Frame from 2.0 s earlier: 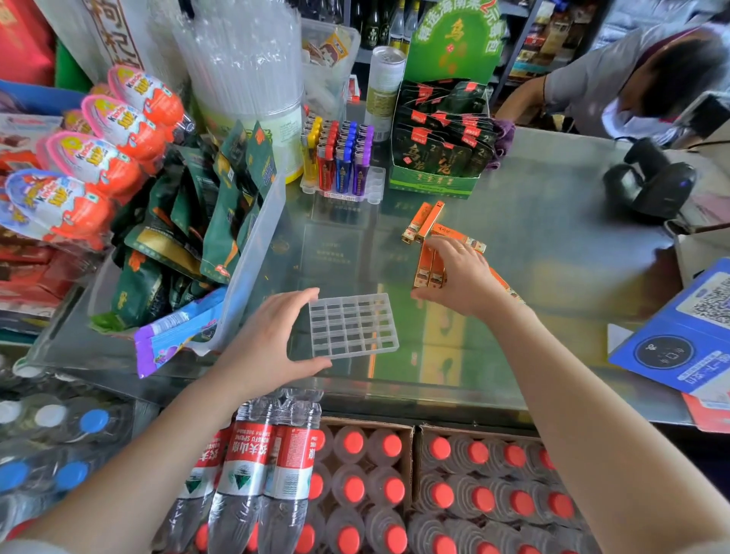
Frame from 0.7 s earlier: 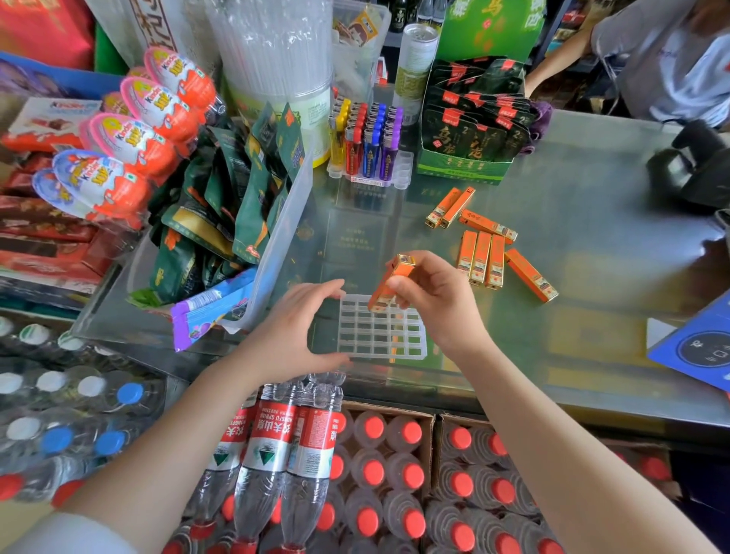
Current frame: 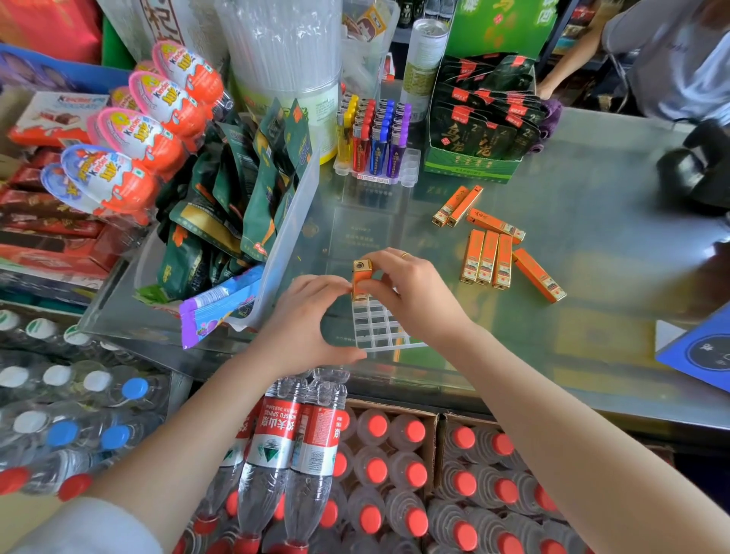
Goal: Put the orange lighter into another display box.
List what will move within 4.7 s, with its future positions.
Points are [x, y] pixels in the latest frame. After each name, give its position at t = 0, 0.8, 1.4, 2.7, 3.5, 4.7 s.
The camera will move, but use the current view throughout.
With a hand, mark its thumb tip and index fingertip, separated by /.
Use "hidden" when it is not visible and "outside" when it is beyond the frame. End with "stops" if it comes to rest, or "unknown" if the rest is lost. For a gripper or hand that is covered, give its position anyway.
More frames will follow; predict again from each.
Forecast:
clear plastic grid display tray: [382, 327] [396, 314] [395, 314] [393, 319] [399, 295] [397, 297]
orange boxed lighter: [362, 279] [372, 266] stops
orange boxed lighter: [473, 256] [433, 257] [426, 254] [381, 277] [395, 267] [395, 267]
orange boxed lighter: [451, 206] [451, 206] [451, 206] [451, 206] [437, 215] [434, 253]
left hand: [364, 351]/[356, 287] [362, 344]/[358, 281] [362, 345]/[353, 280] [361, 343]/[355, 281] [369, 324]/[359, 267] [365, 326]/[352, 268]
right hand: [358, 280]/[359, 266] [430, 286]/[414, 233] [419, 262]/[416, 247] [371, 275]/[380, 262] [453, 220]/[432, 213] [429, 263]/[420, 233]

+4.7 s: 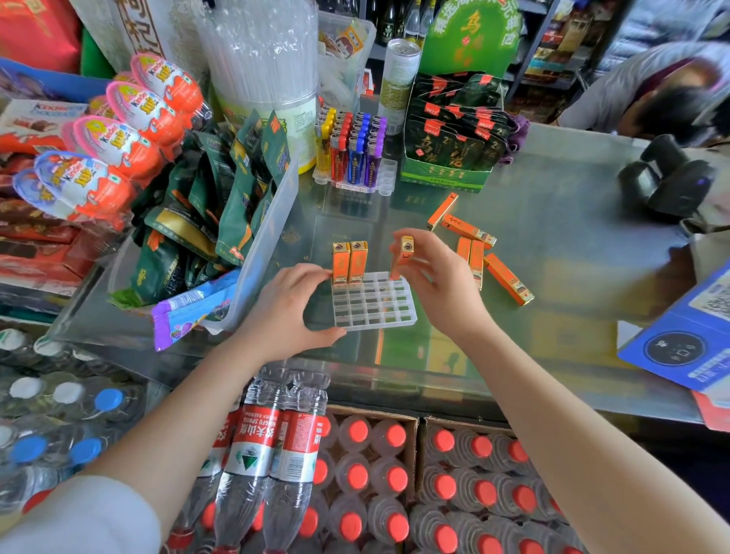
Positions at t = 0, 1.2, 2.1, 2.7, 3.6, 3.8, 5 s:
clear plastic grid display tray: [374, 302] [344, 319] [385, 305] [381, 316] [373, 323] [370, 320] [365, 323]
orange boxed lighter: [403, 256] [347, 285] [347, 293] stops
orange boxed lighter: [463, 250] [463, 250] [463, 253] [442, 259] [410, 267] [412, 263] [363, 280]
left hand: [343, 330]/[329, 273] [351, 336]/[336, 284] [354, 331]/[349, 272] [350, 345]/[347, 283] [339, 351]/[339, 288] [339, 352]/[333, 288] [345, 345]/[336, 287]
right hand: [403, 268]/[393, 239] [347, 273]/[357, 259] [464, 259]/[473, 262] [440, 273]/[462, 240] [407, 265]/[410, 259] [410, 272]/[411, 254] [354, 276]/[376, 271]

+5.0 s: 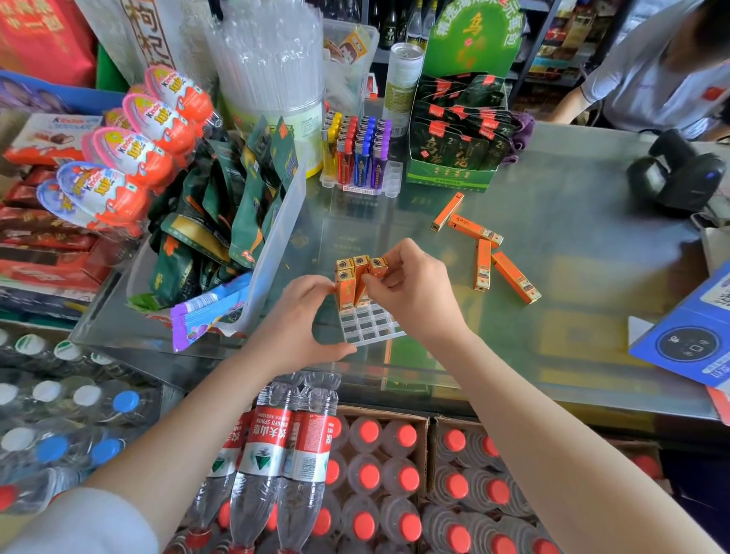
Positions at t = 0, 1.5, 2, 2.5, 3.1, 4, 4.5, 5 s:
clear plastic grid display tray: [374, 322] [395, 289] [385, 317] [378, 316] [363, 320] [390, 306] [381, 307] [378, 313]
orange boxed lighter: [448, 210] [417, 234] [381, 295] [372, 289] [365, 280] [357, 286] stops
orange boxed lighter: [482, 264] [482, 264] [482, 264] [482, 264] [482, 264] [439, 272] [426, 261] [383, 283]
left hand: [355, 344]/[344, 287] [370, 318]/[357, 264] [373, 334]/[352, 283] [373, 333]/[354, 285] [372, 332]/[355, 290] [358, 330]/[356, 276] [351, 336]/[343, 280] [356, 334]/[342, 280]
right hand: [363, 276]/[384, 271] [411, 239]/[415, 226] [382, 278]/[392, 266] [359, 267]/[400, 265] [341, 281]/[379, 276] [456, 281]/[459, 271] [420, 271]/[420, 257] [384, 277]/[391, 269]

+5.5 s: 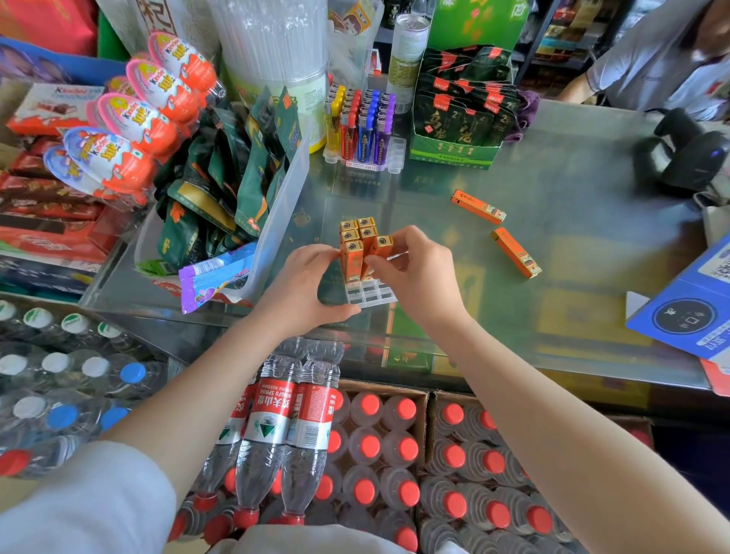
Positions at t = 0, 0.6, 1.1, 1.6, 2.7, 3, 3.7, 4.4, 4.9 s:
clear plastic grid display tray: [374, 291] [395, 275] [401, 270] [399, 275] [373, 298] [395, 283] [406, 276] [393, 293] [389, 294]
orange boxed lighter: [479, 207] [479, 207] [451, 209] [432, 242] [377, 267] [371, 271] [364, 276] stops
orange boxed lighter: [517, 252] [517, 252] [517, 252] [517, 252] [517, 252] [517, 252] [469, 238] [397, 272] [387, 270]
left hand: [358, 305]/[347, 253] [366, 300]/[359, 248] [371, 295]/[364, 244] [374, 303]/[358, 251] [374, 308]/[353, 261] [372, 309]/[353, 261] [377, 302]/[368, 253] [367, 309]/[358, 256] [366, 308]/[359, 254]
right hand: [368, 256]/[384, 250] [444, 241]/[441, 226] [457, 212]/[456, 203] [431, 240]/[433, 224] [373, 260]/[399, 263] [362, 280]/[393, 274] [466, 244]/[464, 236] [395, 258]/[401, 240] [390, 265]/[388, 249]

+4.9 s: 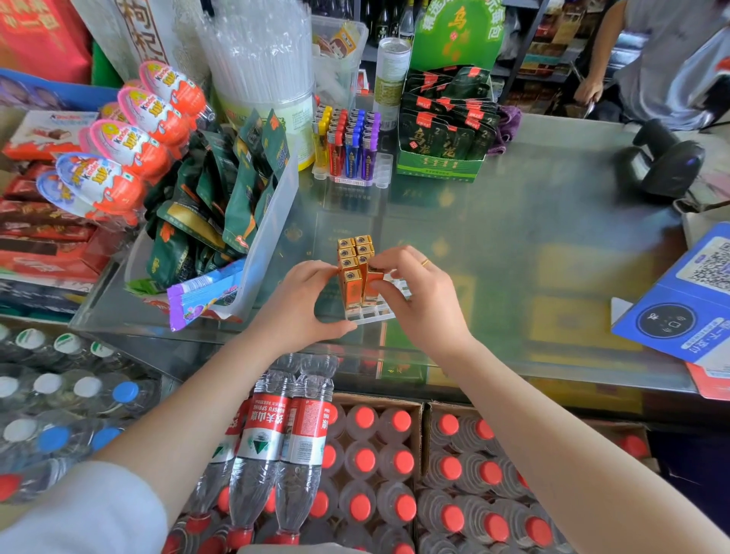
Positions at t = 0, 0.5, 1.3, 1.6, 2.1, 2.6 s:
clear plastic grid display tray: [378, 306] [374, 310] [379, 306] [375, 309] [383, 292] [363, 222]
left hand: [355, 321]/[347, 267] [356, 320]/[347, 267] [354, 321]/[345, 267] [355, 320]/[346, 266] [353, 317]/[347, 265] [339, 230]/[322, 186]
right hand: [377, 278]/[374, 263] [370, 274]/[364, 264] [390, 268]/[388, 268] [376, 278]/[373, 274] [398, 313]/[405, 272] [372, 240]/[392, 215]

